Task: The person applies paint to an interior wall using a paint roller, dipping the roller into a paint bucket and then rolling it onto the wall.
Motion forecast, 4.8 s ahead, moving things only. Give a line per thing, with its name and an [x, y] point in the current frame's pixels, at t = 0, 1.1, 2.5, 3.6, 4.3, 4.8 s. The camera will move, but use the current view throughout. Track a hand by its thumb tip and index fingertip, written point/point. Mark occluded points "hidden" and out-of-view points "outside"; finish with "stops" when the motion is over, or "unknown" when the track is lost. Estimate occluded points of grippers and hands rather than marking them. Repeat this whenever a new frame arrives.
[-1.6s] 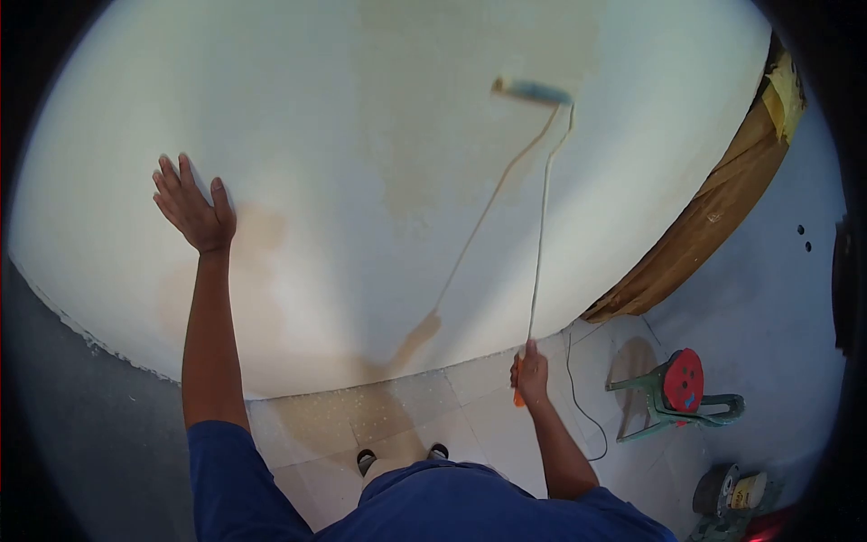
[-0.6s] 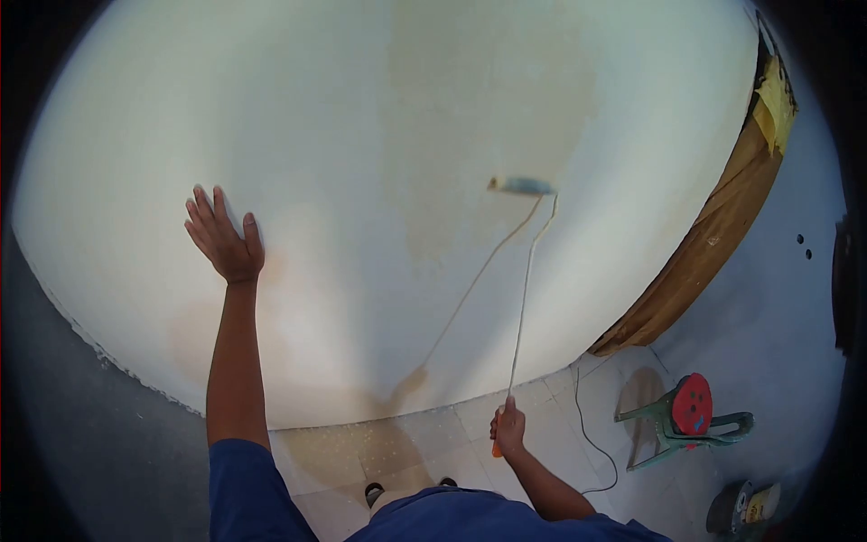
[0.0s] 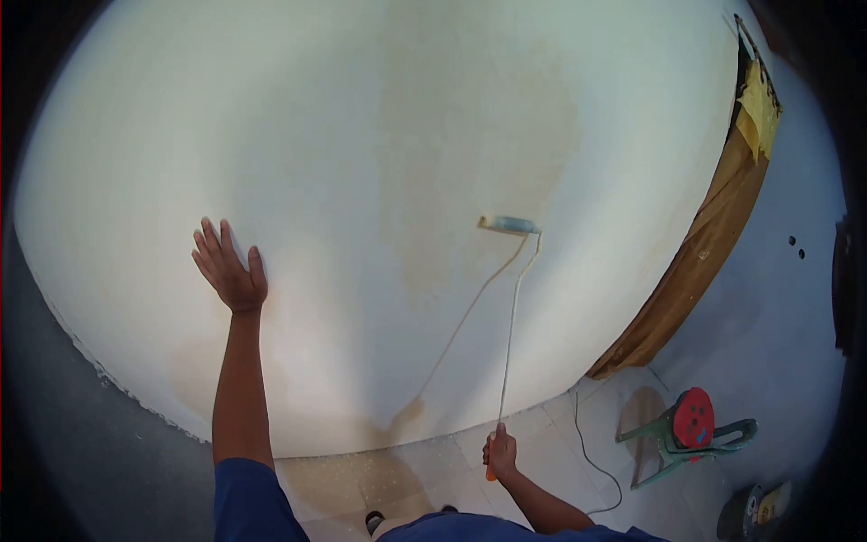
long paint roller with orange handle: [511, 339] [494, 363] [503, 261] outside [570, 34] [542, 217]
left hand: [251, 246]/[224, 219] [255, 246]/[226, 219] [254, 246]/[227, 219] [254, 265]/[237, 238] [255, 270]/[248, 246] [255, 268]/[250, 244]
right hand: [504, 421]/[492, 444] [499, 444]/[493, 467] [502, 378]/[493, 405] [598, 60]/[586, 122] [588, 150]/[569, 212] [520, 345]/[500, 376]

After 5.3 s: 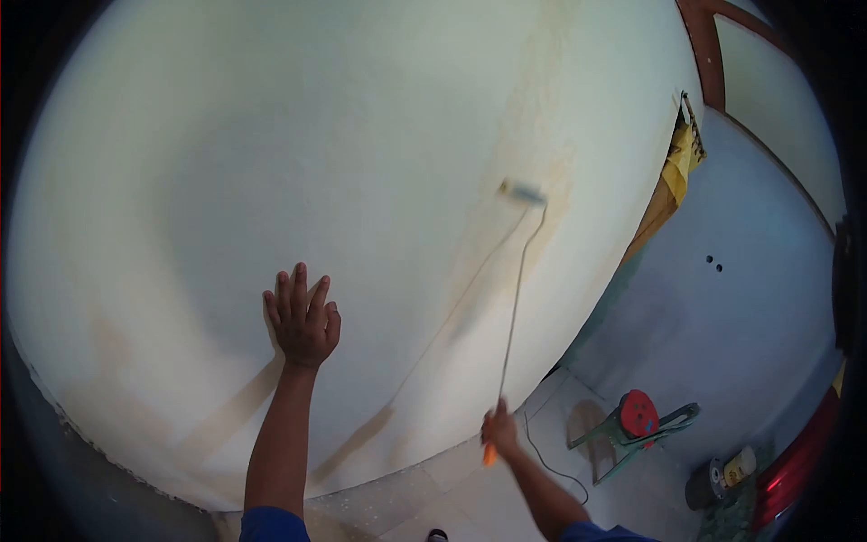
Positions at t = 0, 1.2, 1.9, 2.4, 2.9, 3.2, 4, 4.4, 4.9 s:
long paint roller with orange handle: [515, 312] [507, 289] [497, 302] [453, 394] [571, 511] outside outside hidden hidden
right hand: [500, 398]/[486, 422] [493, 368]/[473, 397] [484, 382]/[464, 411] [487, 481]/[482, 486] unknown

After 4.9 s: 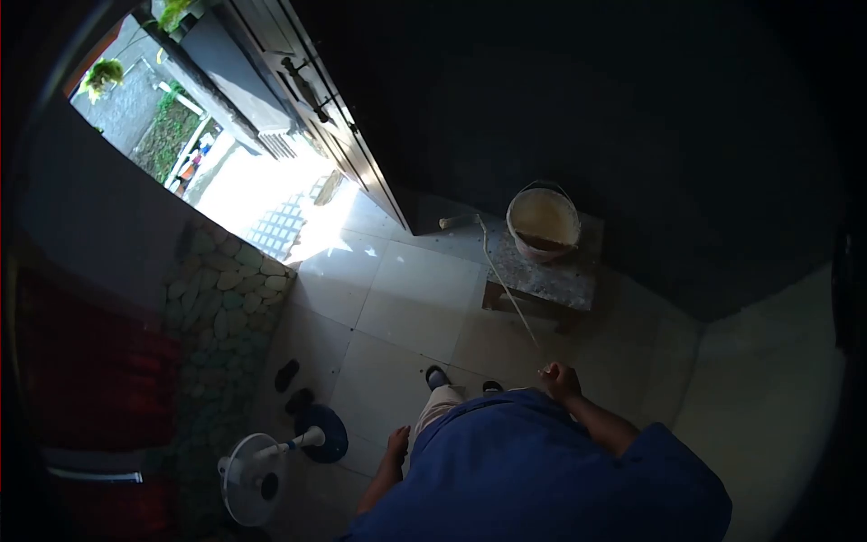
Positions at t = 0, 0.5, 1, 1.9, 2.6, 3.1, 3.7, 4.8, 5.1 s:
long paint roller with orange handle: [507, 291] [529, 223] [560, 211] [561, 193] [554, 201] [550, 191] [548, 186] [546, 198] [544, 197]
left hand: [408, 425]/[409, 426] [368, 320]/[366, 326] [410, 257]/[407, 265] [461, 203]/[460, 209] [463, 194]/[460, 201] [461, 195]/[459, 201] [458, 193]/[455, 199] [451, 190]/[447, 196] [451, 191]/[448, 198]
right hand: [540, 373]/[552, 376] [524, 301]/[535, 290] [571, 263]/[575, 253] [581, 217]/[582, 215] [569, 215]/[570, 216] [567, 203]/[570, 206] [562, 197]/[565, 199] [555, 212]/[558, 214] [553, 211]/[555, 212]

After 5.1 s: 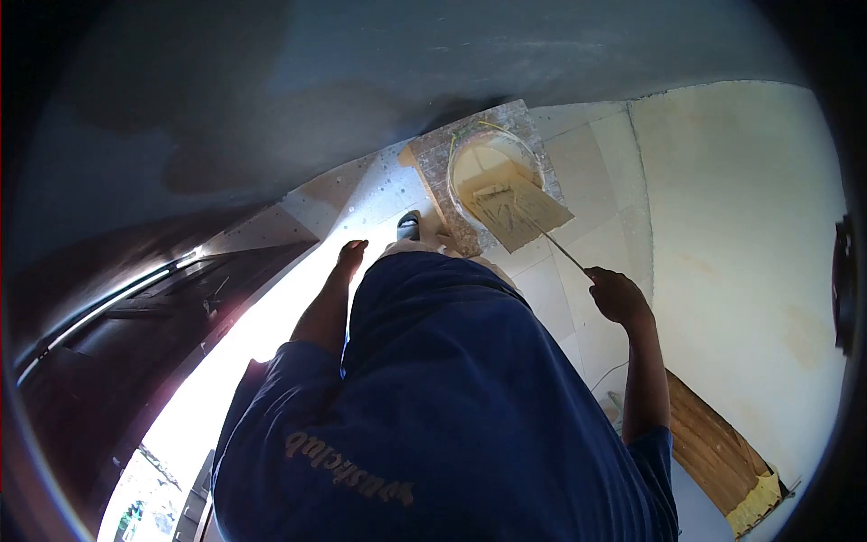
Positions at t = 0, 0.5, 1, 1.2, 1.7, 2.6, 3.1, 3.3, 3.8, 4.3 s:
long paint roller with orange handle: [553, 240] [552, 247] [546, 254] [548, 258] [558, 272] [560, 254] [551, 261] [554, 267] [559, 273] [572, 270]
left hand: [369, 241]/[366, 243] [366, 244]/[364, 246] [367, 243]/[364, 246] [365, 243]/[362, 247] [365, 239]/[362, 242] [366, 240]/[363, 244] [370, 242]/[366, 241] [370, 241]/[366, 241] [377, 246]/[372, 249] [407, 235]/[401, 235]
right hand: [595, 288]/[589, 273] [596, 297]/[589, 281] [593, 305]/[585, 288] [594, 311]/[589, 293] [610, 333]/[604, 312] [602, 310]/[598, 293] [596, 317]/[591, 300] [599, 323]/[594, 307] [605, 346]/[596, 329] [603, 373]/[580, 353]

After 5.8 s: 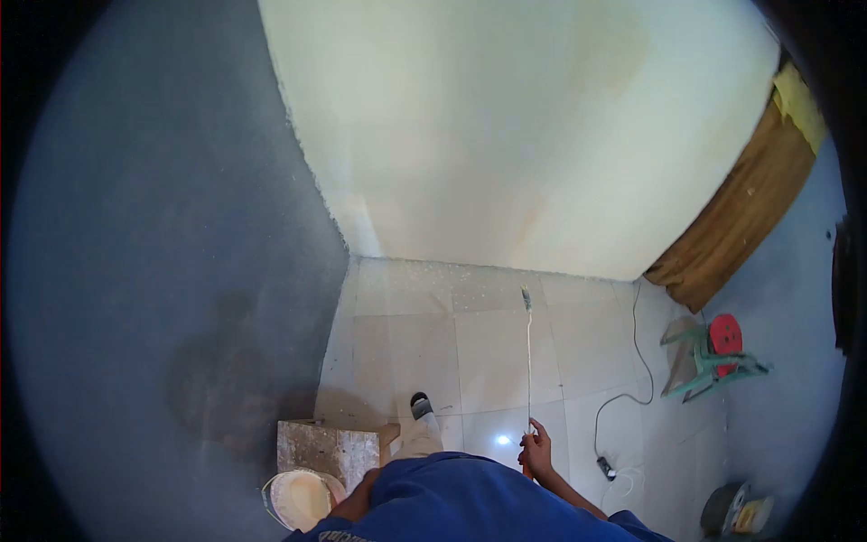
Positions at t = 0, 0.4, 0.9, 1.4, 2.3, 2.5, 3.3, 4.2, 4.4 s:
long paint roller with orange handle: [528, 379] [479, 272] [425, 195] [401, 196] [344, 163] [346, 168] [317, 146] [331, 156] [340, 163]
left hand: [388, 468]/[391, 471] [369, 382]/[370, 388] [416, 301]/[417, 311] [367, 373]/[371, 385] [287, 280]/[289, 290] [291, 296]/[292, 308] [287, 300]/[289, 312] [289, 311]/[293, 322] [287, 318]/[291, 328]
right hand: [525, 435]/[528, 420] [496, 334]/[489, 322] [455, 263]/[454, 255] [439, 235]/[438, 230] [352, 208]/[357, 198] [351, 211]/[356, 207] [324, 182]/[329, 180] [335, 193]/[340, 195] [343, 202]/[348, 204]

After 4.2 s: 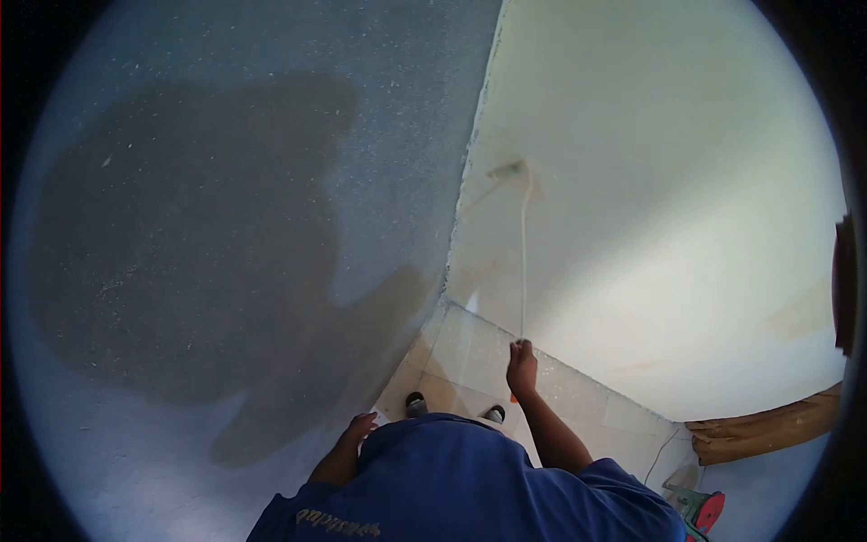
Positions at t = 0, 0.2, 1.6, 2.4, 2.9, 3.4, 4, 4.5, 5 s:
long paint roller with orange handle: [524, 271] [531, 287] [511, 279] [492, 287] [488, 288] [490, 276] [490, 292] [486, 296] [480, 254]
left hand: [376, 412]/[374, 416] [370, 418]/[370, 422] [364, 411]/[360, 416] [384, 396]/[382, 402] [458, 363]/[458, 386] [458, 362]/[457, 381] [459, 366]/[457, 387] [457, 365]/[455, 386] [453, 342]/[452, 362]
right hand: [513, 344]/[517, 346] [517, 359]/[520, 361] [482, 343]/[480, 354] [465, 345]/[457, 355] [470, 325]/[462, 333] [472, 316]/[465, 331] [471, 325]/[462, 338] [467, 322]/[461, 336] [464, 296]/[457, 310]

